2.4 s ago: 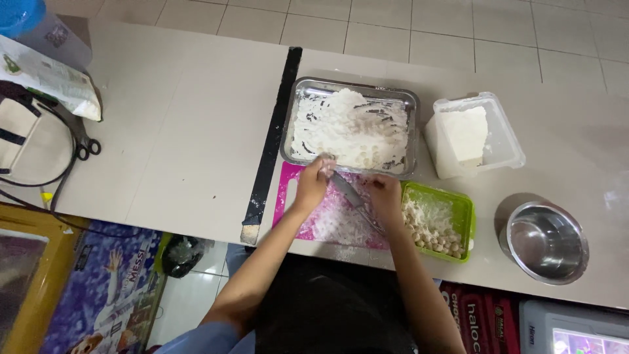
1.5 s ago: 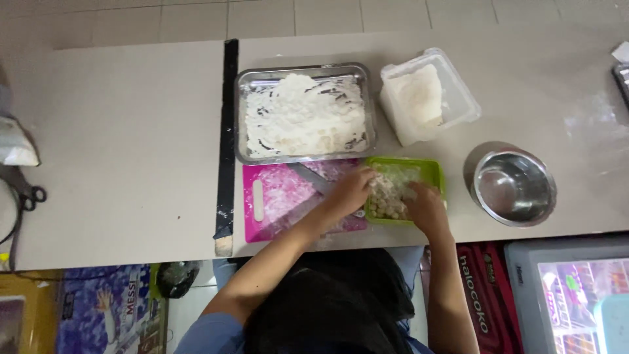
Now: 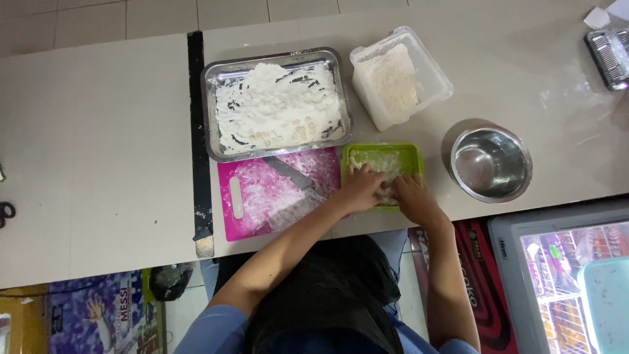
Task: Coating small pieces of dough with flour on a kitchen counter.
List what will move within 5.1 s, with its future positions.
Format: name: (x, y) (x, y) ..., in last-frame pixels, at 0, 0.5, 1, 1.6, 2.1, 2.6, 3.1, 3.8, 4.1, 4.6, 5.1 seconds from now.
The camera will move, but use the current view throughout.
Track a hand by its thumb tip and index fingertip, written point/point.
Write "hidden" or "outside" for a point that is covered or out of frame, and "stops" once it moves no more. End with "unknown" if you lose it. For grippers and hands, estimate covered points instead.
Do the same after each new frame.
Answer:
steel kitchen knife: (300, 180) (300, 180) (300, 180) (300, 180) (300, 180) (300, 180) (300, 180) (306, 181) (304, 189) (303, 201) (304, 202)
small floured dough piece: hidden hidden hidden (368, 172) (296, 186) (277, 197) (272, 195) (276, 180) (275, 185) stops
left hand: (383, 203)/(385, 175) (381, 193)/(383, 174) (379, 190)/(380, 167) (364, 170)/(369, 164) (298, 183)/(306, 176) (280, 199)/(286, 185) (274, 198)/(276, 185) (281, 184)/(276, 177) (279, 190)/(276, 183) stops
right hand: (401, 196)/(397, 189) (395, 191)/(392, 181) (402, 188)/(396, 175) (380, 180)/(377, 173) (336, 185)/(327, 178) (305, 194)/(301, 185) (297, 186)/(292, 180) (327, 201)/(312, 181) (323, 207)/(314, 191) (325, 219)/(311, 201) (327, 220)/(311, 204)

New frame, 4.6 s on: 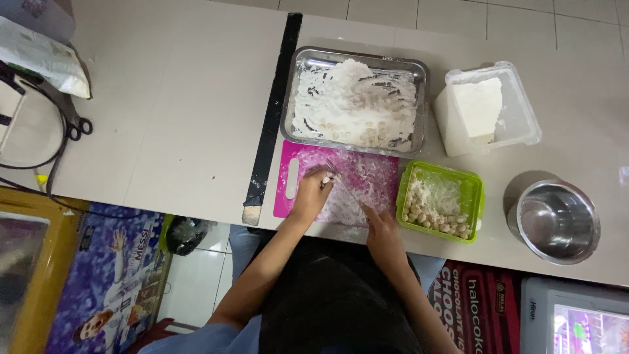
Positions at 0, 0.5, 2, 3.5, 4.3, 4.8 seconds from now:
steel kitchen knife: (356, 200) (353, 201) (353, 209) (359, 213) (341, 181) (341, 181)
small floured dough piece: (328, 180) (331, 178) (322, 184) (322, 182) (315, 182) (312, 182)
left hand: (331, 184)/(329, 178) (332, 184)/(333, 176) (322, 188)/(327, 180) (321, 186)/(318, 171) (315, 184)/(314, 179) (311, 185)/(314, 175)
right hand: (371, 223)/(363, 202) (369, 225)/(359, 204) (371, 233)/(366, 221) (387, 241)/(377, 229) (336, 183)/(328, 174) (333, 190)/(326, 183)

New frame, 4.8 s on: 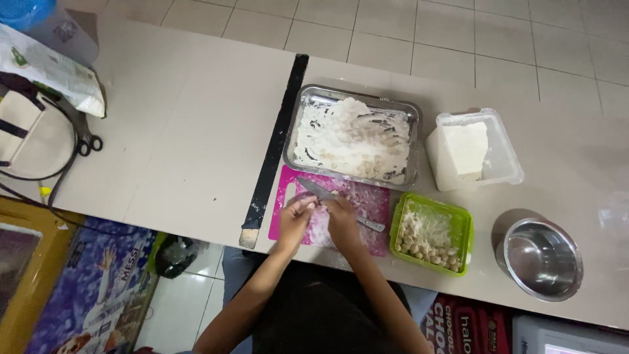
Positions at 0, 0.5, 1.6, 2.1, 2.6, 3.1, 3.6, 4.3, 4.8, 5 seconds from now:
small floured dough piece: (313, 205) (323, 202) (333, 189) (331, 194) (335, 194) (334, 188) (344, 168) hidden hidden hidden
left hand: (312, 208)/(315, 199) (326, 203)/(329, 195) (333, 200)/(336, 187) (337, 197)/(337, 194) (338, 197)/(339, 193) (336, 189)/(340, 185) (350, 174)/(351, 169) (390, 190)/(397, 186) (409, 239)/(427, 224) (407, 241)/(418, 231)
right hand: (333, 213)/(327, 206) (368, 206)/(366, 199) (352, 205)/(348, 197) (357, 208)/(359, 203) (376, 200)/(376, 195) (383, 197)/(380, 194) (373, 173)/(375, 171) (427, 201)/(428, 196) (426, 243)/(429, 232) (429, 248)/(430, 235)

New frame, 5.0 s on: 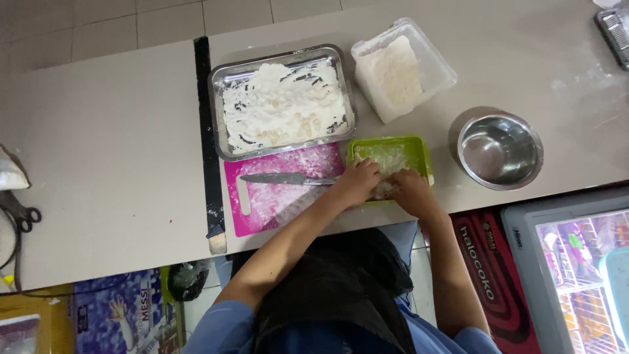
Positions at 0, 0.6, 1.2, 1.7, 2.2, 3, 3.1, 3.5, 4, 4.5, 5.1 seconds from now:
steel kitchen knife: (292, 179) (292, 179) (292, 179) (292, 179) (292, 179) (292, 179) (292, 179) (292, 179) (296, 183) (303, 200) (304, 200)
small floured dough piece: hidden hidden hidden (372, 163) (385, 166) (304, 179) (298, 181) (283, 192) (282, 189) stops
small floured dough piece: hidden hidden hidden hidden (390, 168) (343, 172) (334, 168) (300, 168) stops
left hand: (372, 193)/(379, 180) (370, 193)/(383, 180) (374, 187)/(381, 181) (379, 175)/(374, 158) (381, 167)/(380, 153) (308, 178)/(311, 166) (300, 187)/(300, 173) (289, 191)/(286, 185) (281, 191)/(279, 184) (277, 191)/(277, 186) (278, 193)/(278, 190)
right hand: (392, 193)/(390, 180) (394, 200)/(388, 187) (394, 197)/(388, 189) (376, 181)/(378, 162) (384, 173)/(388, 162) (342, 174)/(338, 167) (332, 172)/(329, 164) (318, 171)/(314, 158) (324, 194)/(309, 182) (332, 220)/(321, 206) (328, 221)/(320, 209)

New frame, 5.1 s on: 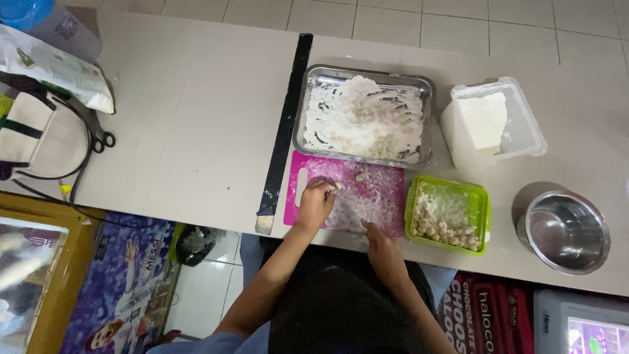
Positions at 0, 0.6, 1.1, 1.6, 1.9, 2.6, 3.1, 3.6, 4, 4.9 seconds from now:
steel kitchen knife: (356, 208) (359, 214) (360, 191) (362, 193) (362, 193) (362, 193) (362, 193) (362, 193) (362, 195) (353, 206)
small floured dough piece: (335, 186) (332, 189) (329, 189) (329, 193) (327, 191) (337, 161) hidden hidden hidden hidden
small floured dough piece: (362, 177) (362, 177) (362, 177) (362, 177) (362, 177) (362, 177) (362, 177) (357, 174) (336, 191) (334, 191)
left hand: (331, 193)/(332, 190) (332, 191)/(329, 184) (328, 196)/(329, 187) (329, 199)/(331, 186) (324, 193)/(330, 185) (344, 162)/(348, 154) (355, 164)/(367, 153) (346, 180)/(356, 169) (339, 195)/(337, 186) (332, 198)/(330, 197)
right hand: (370, 236)/(365, 222) (384, 242)/(382, 234) (370, 216)/(365, 203) (340, 185)/(339, 181) (355, 193)/(349, 187) (386, 167)/(385, 164) (386, 161)/(385, 159) (378, 212)/(373, 192) (369, 213)/(367, 195) (368, 231)/(357, 210)

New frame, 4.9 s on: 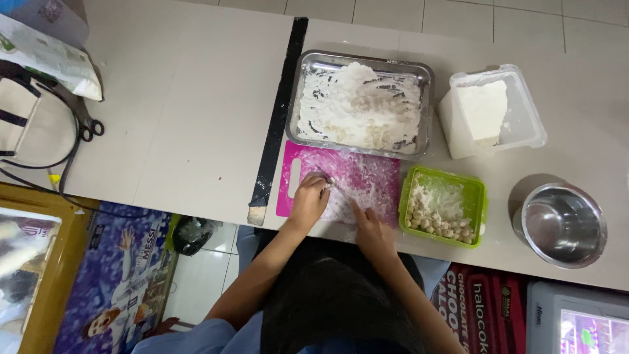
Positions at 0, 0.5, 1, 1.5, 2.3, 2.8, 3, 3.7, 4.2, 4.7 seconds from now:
steel kitchen knife: (348, 199) (351, 204) (353, 178) stops
small floured dough piece: (328, 183) (324, 184) (325, 183) (327, 176) (337, 178) (344, 167) (347, 131) hidden hidden hidden
left hand: (327, 190)/(325, 189) (327, 186)/(323, 180) (328, 189)/(327, 182) (323, 182)/(326, 172) (339, 179)/(341, 173) (349, 167)/(348, 160) (353, 133)/(348, 136) (404, 189)/(411, 183) (420, 204)/(425, 199) (421, 198)/(428, 197)
right hand: (363, 223)/(353, 203) (375, 233)/(365, 212) (365, 198)/(355, 178) (337, 181)/(334, 177) (367, 180)/(366, 174) (379, 170)/(377, 168) (395, 137)/(390, 132) (449, 207)/(448, 203) (437, 224)/(435, 213) (437, 223)/(437, 213)

